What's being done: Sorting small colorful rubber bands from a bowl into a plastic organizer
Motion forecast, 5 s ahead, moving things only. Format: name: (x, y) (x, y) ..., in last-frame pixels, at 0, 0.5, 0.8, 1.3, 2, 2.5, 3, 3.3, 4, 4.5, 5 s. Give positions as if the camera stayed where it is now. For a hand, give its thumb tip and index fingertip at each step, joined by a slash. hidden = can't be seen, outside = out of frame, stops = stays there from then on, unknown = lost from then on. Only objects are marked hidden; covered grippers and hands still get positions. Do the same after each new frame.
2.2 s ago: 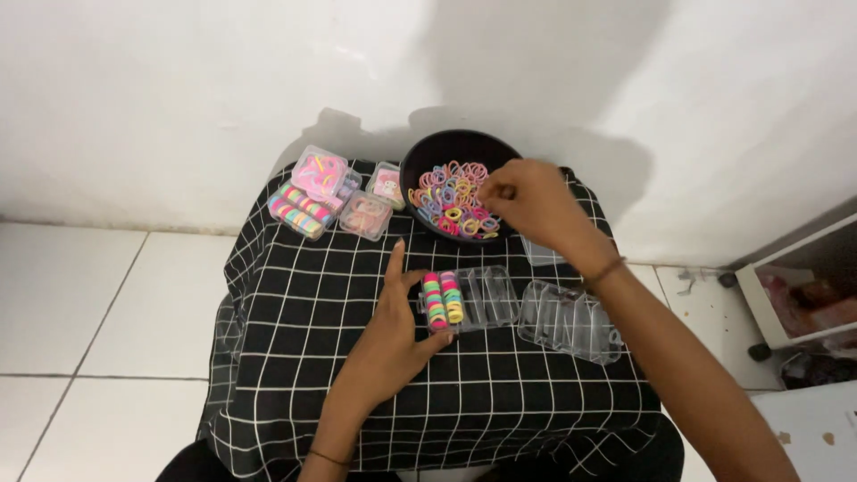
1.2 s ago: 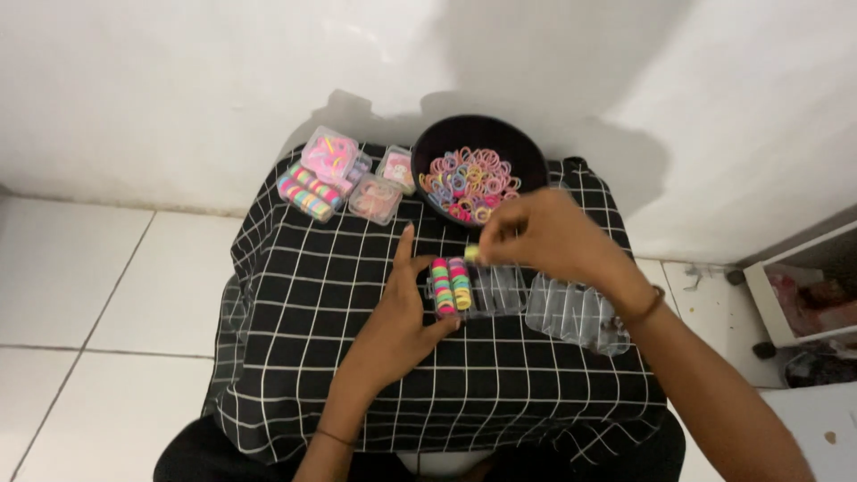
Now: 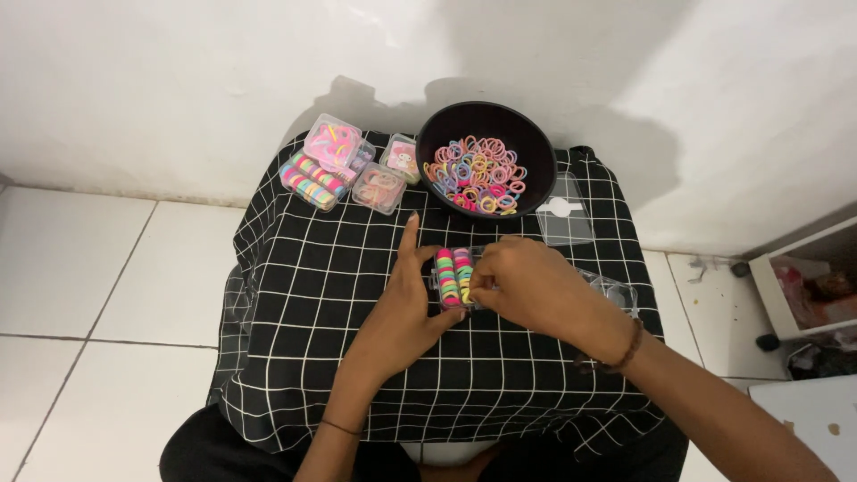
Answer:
left hand: (463, 315)/(410, 217) (463, 315)/(410, 215) (465, 318)/(409, 214) (464, 318)/(410, 214) (473, 305)/(424, 203) (473, 305)/(483, 183) (475, 308)/(508, 188) (471, 313)/(524, 188) (475, 310)/(543, 206) (475, 306)/(541, 205) (473, 297)/(523, 210)
right hand: (476, 291)/(488, 295) (476, 293)/(490, 296) (471, 293)/(487, 296) (477, 292)/(489, 295) (512, 311)/(510, 297) (505, 308)/(501, 302) (507, 305)/(503, 300) (505, 304)/(502, 299) (501, 307)/(501, 304) (501, 307)/(500, 302) (542, 177)/(550, 169)

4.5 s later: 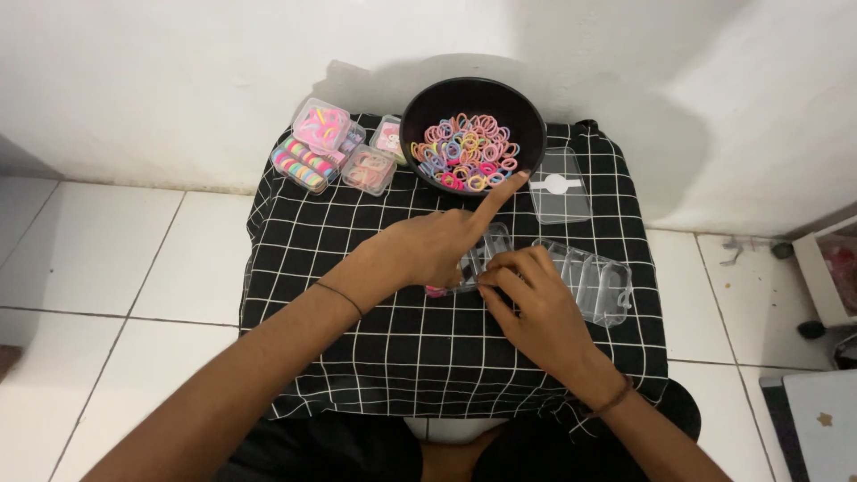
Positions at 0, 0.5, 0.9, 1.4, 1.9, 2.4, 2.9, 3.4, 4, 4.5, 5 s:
hot pink hair band: (487, 169) (487, 169) (487, 161) (487, 152) (458, 273) (448, 282) (448, 286) (449, 287) (453, 290) stops
left hand: (455, 283)/(520, 179) (454, 274)/(503, 186) (454, 274)/(476, 188) (452, 271)/(473, 203) (454, 270)/(476, 196) (455, 270)/(479, 202) (455, 271)/(475, 193) (456, 273)/(477, 198) (455, 284)/(480, 217) (455, 284)/(486, 215) (449, 288)/(495, 208)
right hand: (481, 284)/(478, 279) (524, 150)/(531, 141) (482, 169)/(485, 165) (495, 156)/(494, 146) (465, 274)/(463, 268) (461, 278)/(455, 280) (458, 278)/(454, 284) (458, 290)/(453, 287) (464, 289)/(466, 284) stops

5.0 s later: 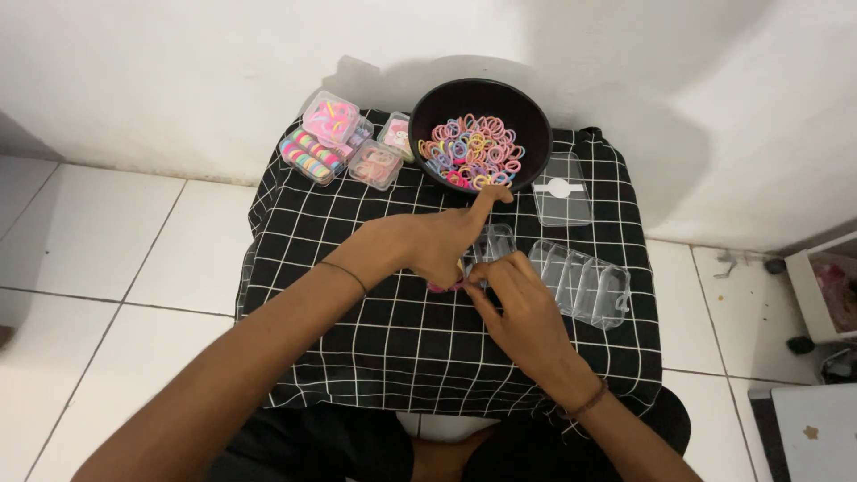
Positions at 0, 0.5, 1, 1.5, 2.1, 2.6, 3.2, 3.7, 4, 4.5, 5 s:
hot pink hair band: hidden hidden hidden hidden hidden hidden (491, 191) (456, 278) stops
left hand: (451, 283)/(500, 207) (455, 287)/(507, 197) (452, 282)/(520, 194) (453, 280)/(502, 198) (458, 273)/(468, 255) stops
right hand: (467, 285)/(469, 282) (467, 285)/(470, 284) (467, 285)/(470, 282) (465, 285)/(469, 282) (487, 152)/(482, 150) (462, 158)/(467, 151) (503, 185)/(501, 181) (464, 275)/(465, 272) (461, 276)/(462, 274) (466, 277)/(465, 282) (468, 280)/(459, 287)

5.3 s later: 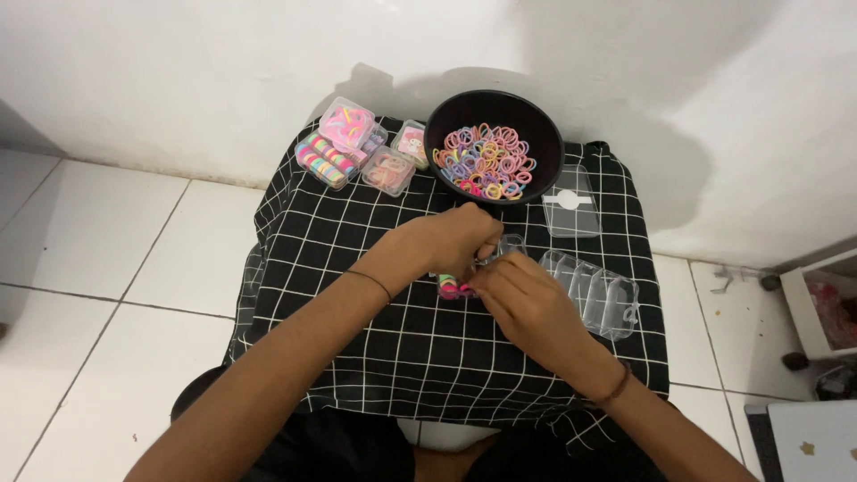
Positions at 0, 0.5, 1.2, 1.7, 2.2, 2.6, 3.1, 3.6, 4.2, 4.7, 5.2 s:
left hand: (465, 277)/(475, 261) (464, 289)/(478, 265) (469, 280)/(488, 218) (505, 299)/(468, 235) (494, 294)/(466, 224) (491, 298)/(468, 221) (479, 283)/(479, 233) (475, 289)/(494, 239) (473, 292)/(490, 227) (473, 290)/(496, 228) (467, 294)/(516, 222)
right hand: (470, 282)/(466, 284) (481, 291)/(472, 293) (519, 274)/(496, 276) (528, 271)/(512, 269) (535, 263)/(520, 257) (530, 266)/(515, 262) (530, 270)/(514, 267) (496, 293)/(490, 289) stops

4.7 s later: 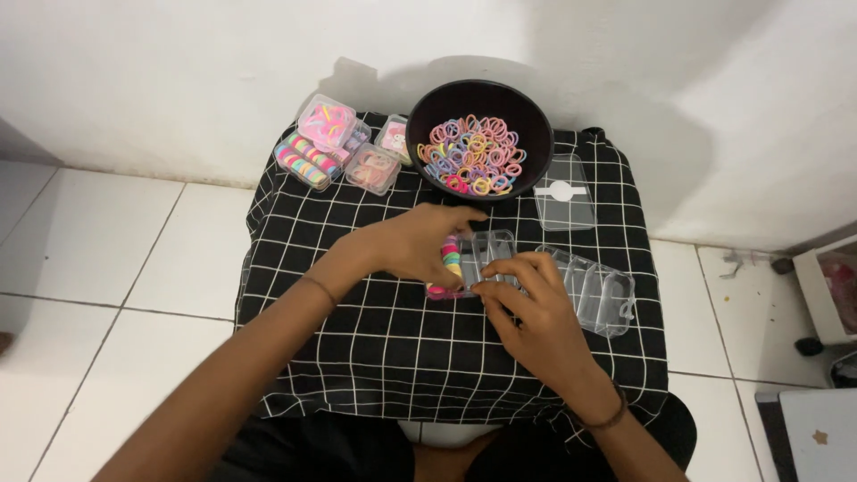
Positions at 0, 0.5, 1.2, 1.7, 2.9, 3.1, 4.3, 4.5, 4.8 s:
purple hair band: hidden hidden hidden hidden (494, 223) (469, 276) (445, 294) stops
left hand: (459, 290)/(484, 224) (455, 294)/(505, 217) (455, 289)/(494, 220) (452, 287)/(489, 225) stops
right hand: (483, 290)/(473, 291) (481, 291)/(473, 292) (480, 292)/(472, 293) (527, 174)/(522, 162) (512, 217)/(510, 201) (479, 280)/(477, 262) (457, 286)/(452, 285) (459, 289)/(452, 289) (458, 293)/(451, 294)

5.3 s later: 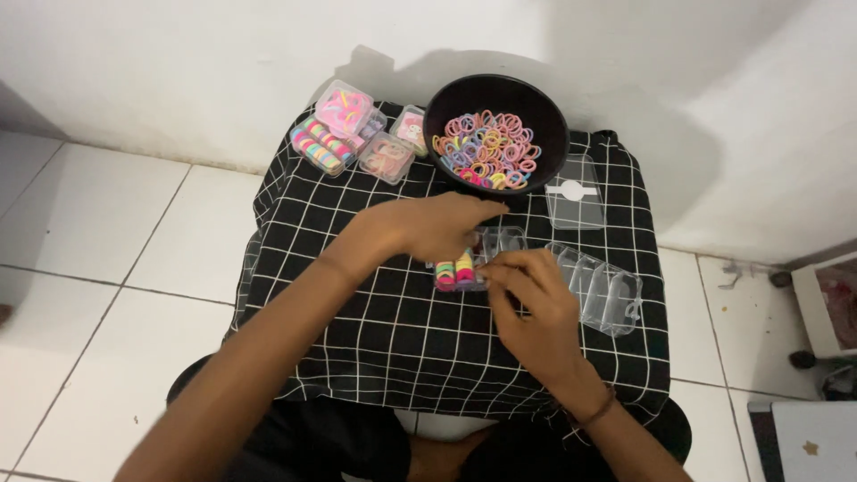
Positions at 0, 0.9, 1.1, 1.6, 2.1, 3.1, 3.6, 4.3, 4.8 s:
thin peach rubber band: hidden hidden hidden hidden hidden hidden (489, 132) (464, 224) hidden
left hand: (478, 240)/(503, 213) (469, 283)/(468, 264) (470, 284)/(468, 267) (478, 297)/(475, 235) (516, 292)/(472, 230) (434, 259)/(417, 212) (420, 244)/(416, 210) (452, 277)/(417, 216) (452, 283)/(414, 217)
right hand: (490, 271)/(478, 272) (518, 263)/(504, 273) (519, 263)/(504, 272) (521, 263)/(507, 272) (527, 264)/(511, 270) (536, 126)/(536, 105) (509, 133)/(484, 131) (467, 221)/(465, 218) (460, 225)/(449, 210)

